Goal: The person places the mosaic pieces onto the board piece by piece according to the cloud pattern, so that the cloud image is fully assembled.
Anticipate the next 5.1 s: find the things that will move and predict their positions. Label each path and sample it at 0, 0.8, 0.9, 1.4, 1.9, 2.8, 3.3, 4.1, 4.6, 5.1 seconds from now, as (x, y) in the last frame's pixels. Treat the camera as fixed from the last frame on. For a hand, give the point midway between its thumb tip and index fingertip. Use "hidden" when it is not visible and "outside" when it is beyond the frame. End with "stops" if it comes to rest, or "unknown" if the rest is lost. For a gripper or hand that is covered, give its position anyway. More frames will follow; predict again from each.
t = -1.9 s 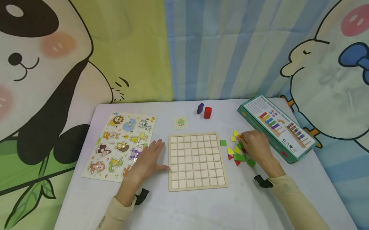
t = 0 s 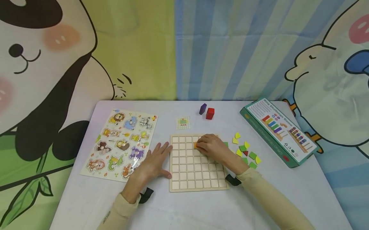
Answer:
yellow mosaic tile: (238, 135) (238, 135) (238, 135) hidden hidden (240, 139) (238, 137) (204, 145) stops
right hand: (196, 149) (195, 149) (197, 148) (230, 139) (237, 138) (238, 140) (235, 139) (201, 147) stops

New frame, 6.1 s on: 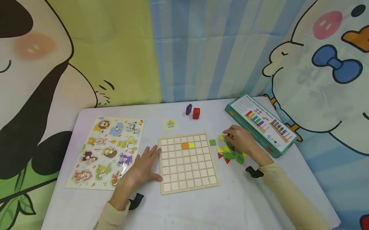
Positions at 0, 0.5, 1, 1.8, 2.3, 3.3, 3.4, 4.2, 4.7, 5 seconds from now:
yellow mosaic tile: hidden hidden (237, 140) (237, 142) (235, 140) (200, 149) stops
right hand: (223, 137) (231, 142) (235, 143) (234, 144) (231, 142) (197, 152) stops

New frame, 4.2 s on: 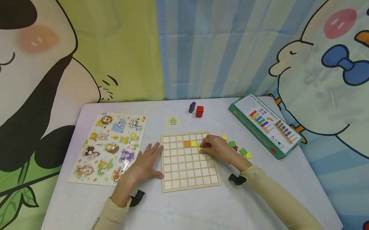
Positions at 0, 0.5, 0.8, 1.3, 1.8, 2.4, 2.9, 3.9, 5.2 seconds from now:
yellow mosaic tile: (225, 137) (225, 137) (225, 137) (225, 137) (225, 137) (225, 137) (225, 137) (226, 138) (204, 157)
right hand: (199, 151) (199, 152) (199, 152) (200, 151) (199, 152) (223, 137) (224, 139) (225, 140) (201, 159)

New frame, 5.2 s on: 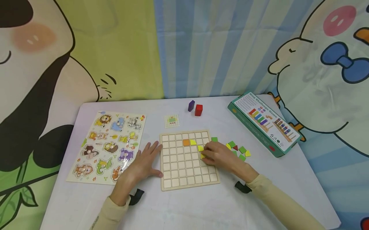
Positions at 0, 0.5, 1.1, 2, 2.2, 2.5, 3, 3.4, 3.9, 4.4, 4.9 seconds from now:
green square tile: (214, 139) (214, 139) (214, 139) (214, 139) (214, 139) (214, 140) (213, 139) (194, 146) stops
right hand: (200, 158) (200, 158) (202, 157) (215, 143) (217, 142) (214, 142) (212, 142) (195, 148) (194, 149) (193, 152) (196, 151)

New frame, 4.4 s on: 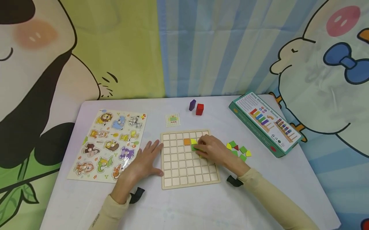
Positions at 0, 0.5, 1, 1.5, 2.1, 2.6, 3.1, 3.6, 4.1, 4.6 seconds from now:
green square tile: (233, 144) (233, 144) (233, 144) (233, 144) (231, 141) (202, 151) (196, 155) stops
right hand: (194, 152) (197, 151) (224, 141) (231, 146) (230, 144) (201, 153) (194, 157) (195, 157) (216, 148) (234, 148)

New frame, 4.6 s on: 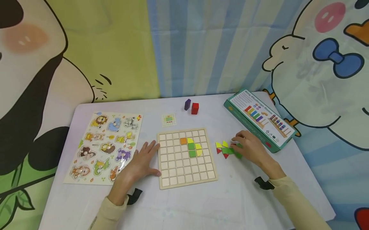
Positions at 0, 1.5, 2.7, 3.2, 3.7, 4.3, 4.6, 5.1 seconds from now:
green square tile: (239, 146) (207, 142) (185, 147) stops
right hand: (230, 146) (207, 144) (183, 149) (189, 146) (217, 145) (231, 153) stops

